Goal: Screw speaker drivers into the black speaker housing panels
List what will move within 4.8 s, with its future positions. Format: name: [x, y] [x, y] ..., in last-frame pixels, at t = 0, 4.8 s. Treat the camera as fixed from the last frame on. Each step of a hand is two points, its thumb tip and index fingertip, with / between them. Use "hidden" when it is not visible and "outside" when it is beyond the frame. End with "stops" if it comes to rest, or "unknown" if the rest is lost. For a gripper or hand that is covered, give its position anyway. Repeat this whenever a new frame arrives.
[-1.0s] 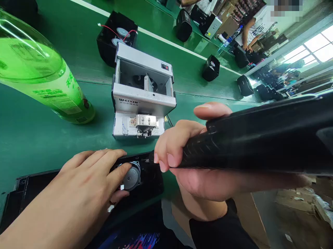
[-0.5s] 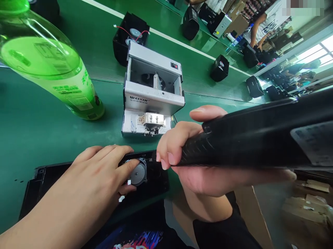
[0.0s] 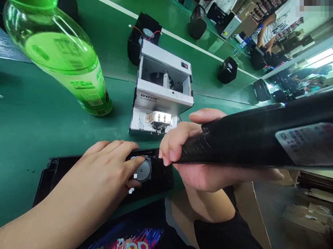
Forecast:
left hand: [130, 172]/[141, 165] [119, 217]/[137, 191]

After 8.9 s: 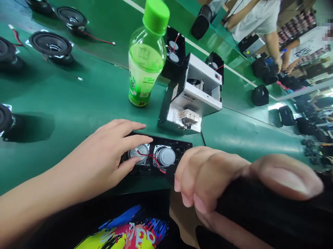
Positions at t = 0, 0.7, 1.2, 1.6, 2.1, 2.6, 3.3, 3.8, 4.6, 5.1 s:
black electric screwdriver: hidden hidden hidden hidden outside hidden [257, 89] [249, 93] hidden [236, 113]
left hand: [138, 153]/[151, 143] [139, 158]/[146, 150] [130, 160]/[144, 150] [131, 155]/[145, 148] [137, 158]/[143, 146] [134, 157]/[143, 147] [138, 155]/[145, 150] [136, 157]/[143, 153] stops

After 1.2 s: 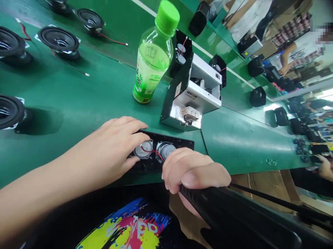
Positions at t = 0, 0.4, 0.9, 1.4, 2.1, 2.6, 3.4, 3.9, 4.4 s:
black electric screwdriver: [239, 218] hidden [326, 78] hidden [252, 87] [246, 90] [252, 102] [235, 106] [223, 109]
left hand: [135, 154]/[147, 144] [135, 149]/[149, 142] [141, 152]/[147, 141] [138, 151]/[147, 142] [143, 148]/[149, 144] [140, 151]/[146, 147] [139, 153]/[147, 147] stops

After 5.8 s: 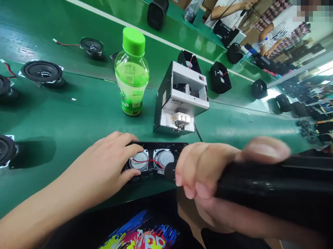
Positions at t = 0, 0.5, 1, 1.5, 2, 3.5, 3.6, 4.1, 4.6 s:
black electric screwdriver: hidden [211, 176] hidden hidden hidden outside outside [315, 68] hidden
black speaker housing with two drivers: [149, 161] [149, 160] [150, 161] [148, 163] [160, 162] [163, 162] [163, 162] [163, 162] [160, 159]
left hand: [135, 167]/[142, 154] [135, 168]/[142, 156] [135, 169]/[142, 158] [134, 167]/[141, 156] [145, 164]/[155, 151] [133, 148]/[131, 134] [131, 147]/[129, 135] [134, 174]/[132, 134] [142, 179]/[137, 135]

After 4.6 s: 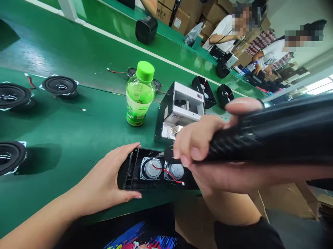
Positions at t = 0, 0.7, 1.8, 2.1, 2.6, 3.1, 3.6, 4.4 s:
black electric screwdriver: [263, 135] [181, 127] [320, 115] [289, 108] [278, 172] [192, 191] [201, 181] [208, 172]
left hand: [140, 191]/[139, 145] [144, 196]/[141, 144] [137, 186]/[137, 144] [136, 185]/[135, 143] [141, 191]/[139, 144] [145, 195]/[142, 143] [144, 197]/[143, 143] [139, 189]/[139, 142]

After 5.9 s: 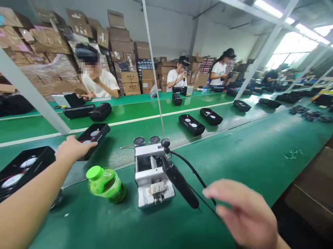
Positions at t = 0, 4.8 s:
black speaker housing with two drivers: [93, 140] [115, 171]
left hand: [102, 135]/[95, 128] outside/[172, 231]

